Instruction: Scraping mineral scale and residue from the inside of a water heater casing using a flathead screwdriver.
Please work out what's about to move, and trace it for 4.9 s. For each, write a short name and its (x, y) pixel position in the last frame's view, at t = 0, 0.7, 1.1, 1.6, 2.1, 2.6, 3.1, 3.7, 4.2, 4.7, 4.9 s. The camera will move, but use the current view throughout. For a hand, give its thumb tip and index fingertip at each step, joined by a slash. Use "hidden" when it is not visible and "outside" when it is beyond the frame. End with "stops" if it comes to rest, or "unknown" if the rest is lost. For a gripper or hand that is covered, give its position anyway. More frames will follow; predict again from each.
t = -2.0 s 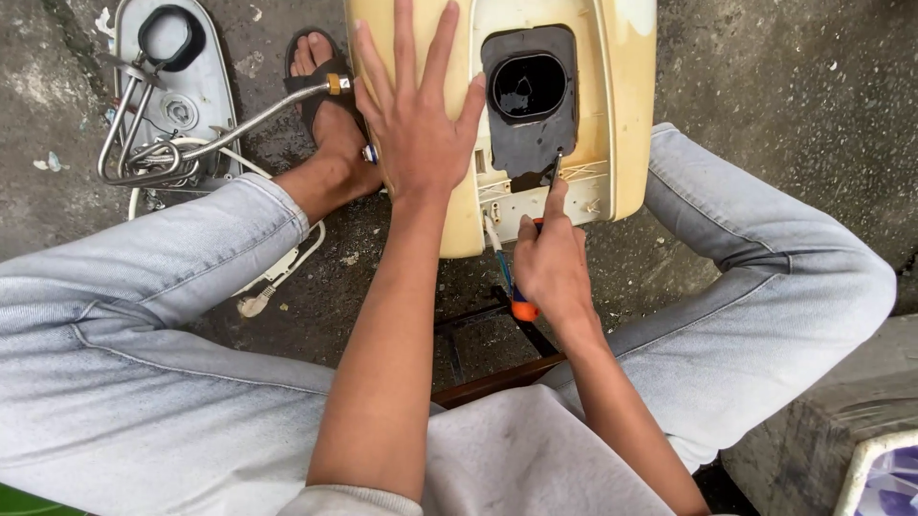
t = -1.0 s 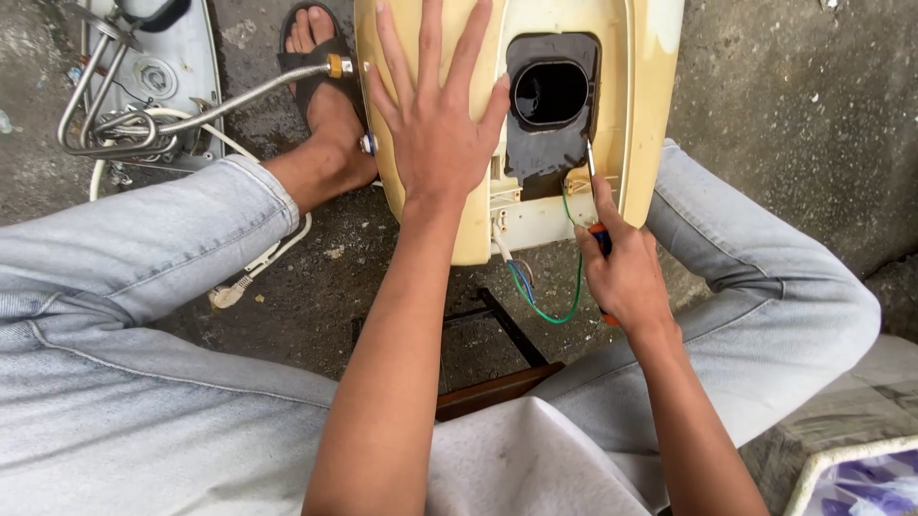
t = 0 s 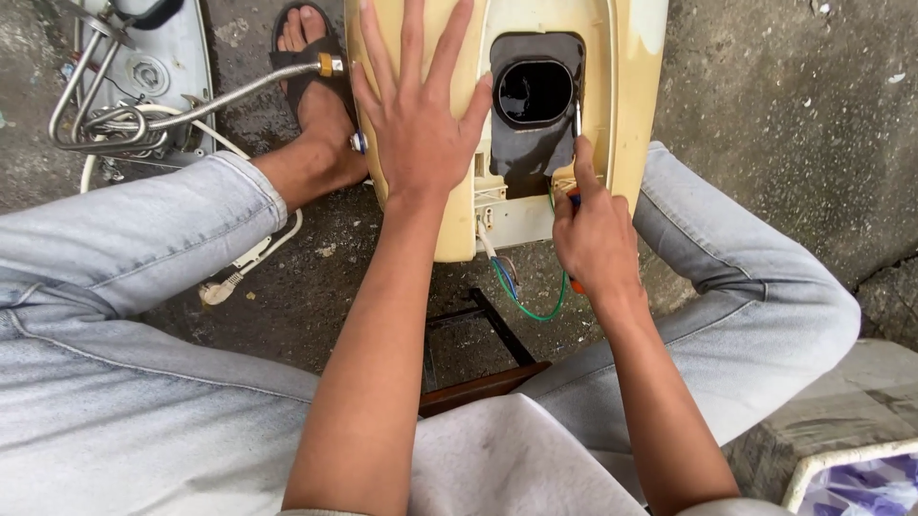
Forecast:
flathead screwdriver with orange and blue handle: (578, 198) (582, 179) (578, 180) (581, 168) (581, 152) (581, 144) (586, 132) (625, 148) (621, 155) (600, 194) (593, 219)
left hand: (486, 79)/(467, 2) (479, 82)/outside (481, 80)/outside (479, 80)/outside (479, 82)/outside (477, 84)/(468, 4) (475, 83)/(468, 2) (479, 80)/(468, 1) (475, 81)/outside (469, 75)/outside (398, 88)/(327, 2)
right hand: (569, 201)/(585, 139) (573, 189)/(591, 122) (571, 196)/(588, 132) (577, 180)/(593, 110) (570, 172)/(591, 100) (579, 155)/(588, 83) (584, 154)/(585, 77) (623, 157)/(607, 98) (603, 163)/(598, 104) (585, 192)/(586, 136) (583, 218)/(590, 170)

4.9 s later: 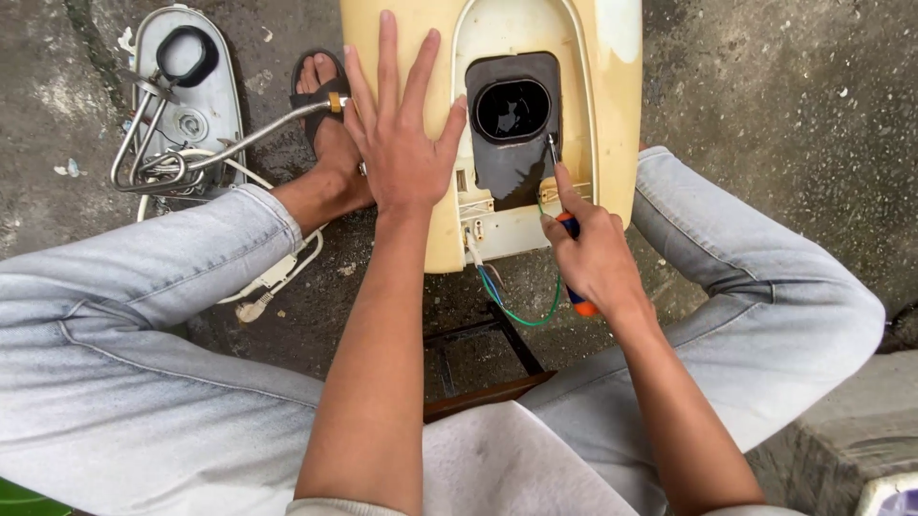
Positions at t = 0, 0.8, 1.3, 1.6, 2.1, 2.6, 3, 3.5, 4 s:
flathead screwdriver with orange and blue handle: (568, 222) (543, 235) (530, 244) (528, 237) (523, 238) (517, 232) (530, 235) (535, 233) (529, 239)
left hand: (386, 119)/(320, 55) (450, 97)/(422, 34) (381, 103)/(365, 65) (446, 115)/(422, 45) (385, 119)/(337, 66) (454, 93)/(429, 30) (447, 94)/(422, 32) (363, 108)/(357, 68) (440, 100)/(419, 29)
right hand: (555, 221)/(563, 176) (535, 227)/(545, 185) (523, 238)/(533, 198) (518, 234)/(527, 182) (514, 239)/(526, 187) (509, 226)/(517, 182) (518, 230)/(521, 186) (524, 236)/(523, 186) (520, 239)/(525, 185)

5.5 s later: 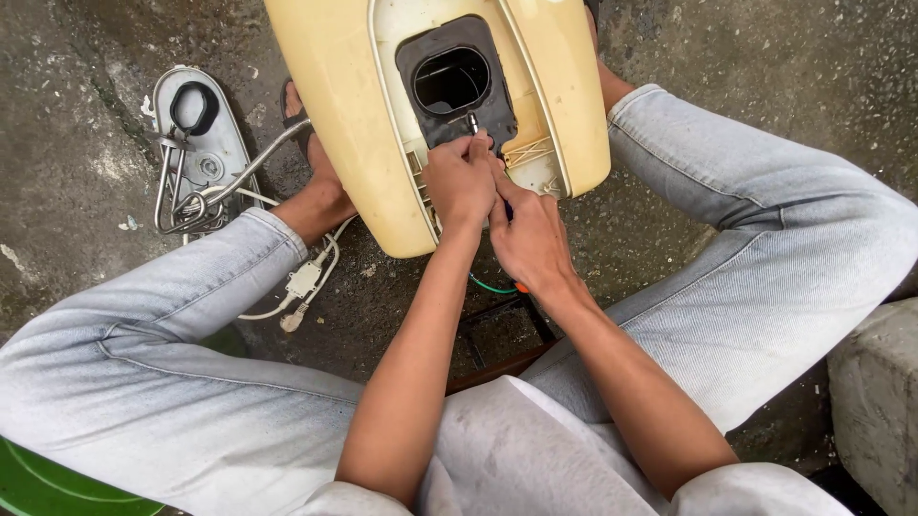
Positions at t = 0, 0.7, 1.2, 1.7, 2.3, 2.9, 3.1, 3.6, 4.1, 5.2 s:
right hand: (502, 200)/(494, 163) (496, 209)/(479, 185) (498, 205)/(483, 183) (499, 208)/(481, 187) (502, 205)/(485, 184) (500, 209)/(482, 184) (502, 205)/(488, 183) (499, 210)/(482, 197) stops

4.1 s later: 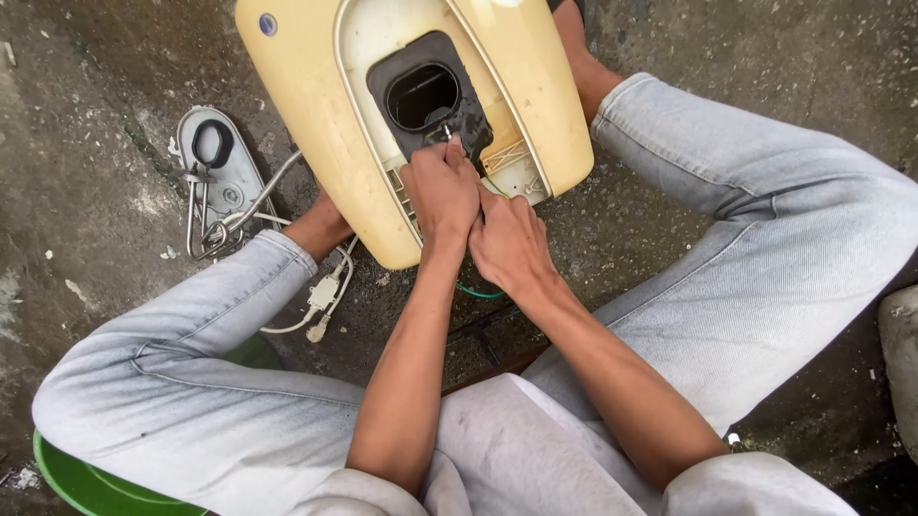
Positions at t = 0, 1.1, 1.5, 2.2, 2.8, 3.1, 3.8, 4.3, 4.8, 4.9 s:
flathead screwdriver with orange and blue handle: (479, 205) (480, 206) (481, 196) (481, 210) (497, 196) (504, 42) (502, 33) (507, 24) (510, 30) (511, 21)
left hand: (450, 139)/(468, 154) (454, 143)/(468, 156) (452, 146)/(465, 157) (453, 143)/(467, 154) (389, 134)/(399, 153) (350, 109)/(275, 97) (356, 120)/(287, 100) stops
right hand: (482, 216)/(472, 204) (481, 216)/(473, 197) (482, 213)/(471, 198) (484, 206)/(472, 173) (487, 214)/(479, 158) (503, 68)/(479, 29) (546, 19)/(481, 51) outside/(488, 41) (555, 16)/(489, 50) outside/(492, 38)

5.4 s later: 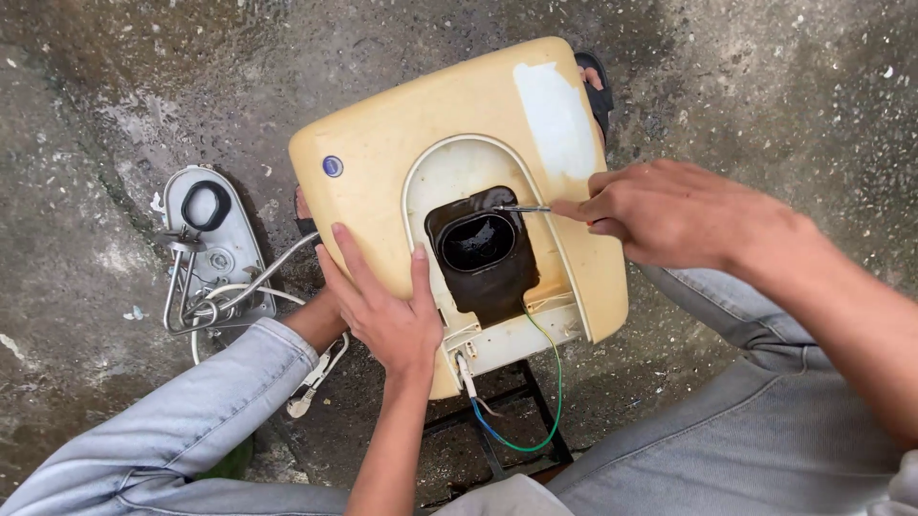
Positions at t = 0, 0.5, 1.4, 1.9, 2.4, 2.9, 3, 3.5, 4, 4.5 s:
flathead screwdriver with orange and blue handle: (588, 209) (600, 272) (595, 277) (613, 273) (603, 266) (609, 275) (601, 266) (612, 269) (590, 252) (591, 284)
left hand: (417, 254)/(338, 230) (419, 244)/(336, 223) (417, 243)/(342, 224) (420, 242)/(344, 222) (421, 241)/(344, 222) (421, 241)/(346, 223) (422, 239)/(343, 221) (425, 234)/(348, 216) (428, 238)/(350, 219) (422, 228)/(339, 213)
right hand: (597, 225)/(561, 220) (594, 281)/(589, 294) (593, 293)/(571, 257) (616, 298)/(587, 266) (606, 276)/(576, 250) (612, 292)/(578, 259) (604, 282)/(571, 243) (614, 286)/(579, 250) (591, 265)/(559, 231) (591, 301)/(572, 249)

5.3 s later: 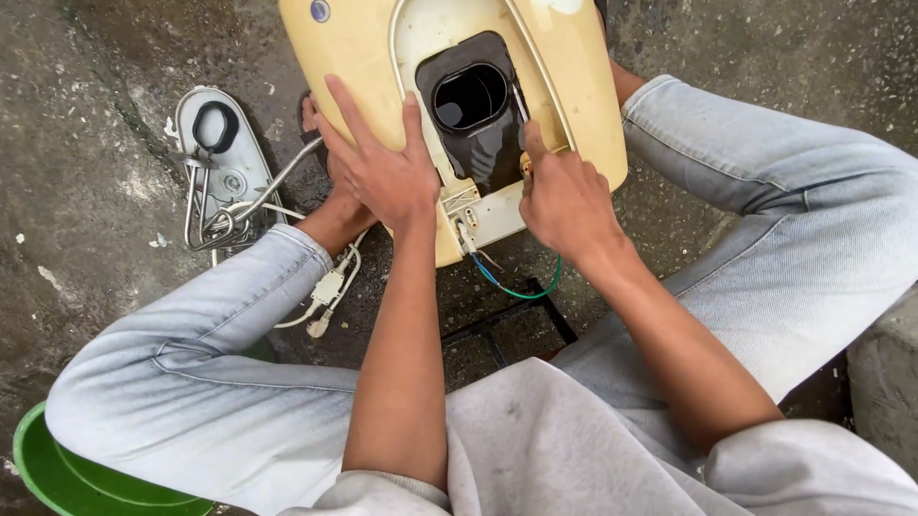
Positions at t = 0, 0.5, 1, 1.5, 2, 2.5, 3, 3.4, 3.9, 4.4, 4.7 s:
flathead screwdriver with orange and blue handle: (535, 161) (539, 172) (532, 120) (558, 140) (589, 153) (601, 201) (602, 216) (625, 250) (827, 360) outside outside
white plastic cup with printed label: hidden hidden hidden hidden outside (214, 413) (268, 378) (248, 397) (36, 470) outside (239, 380)
green plastic bucket: (93, 470) (93, 470) (93, 470) (93, 470) (93, 470) (93, 470) (167, 424) (186, 422) (175, 495) stops
left hand: (411, 101)/(330, 80) (414, 94)/(333, 76) (420, 97)/(341, 79) (421, 95)/(339, 74) (143, 254)/(116, 175) (222, 399)/(222, 405) (238, 389)/(235, 381) (228, 403)/(221, 403) (31, 484)/(15, 477) outside (150, 283)/(167, 259)
right hand: (542, 180)/(536, 128) (535, 179)/(531, 136) (527, 124)/(524, 78) (548, 159)/(541, 110) (571, 155)/(568, 86) (583, 209)/(585, 139) (584, 229)/(583, 162) (607, 260)/(616, 205) (782, 358)/(871, 306) (883, 382)/outside (866, 363)/outside

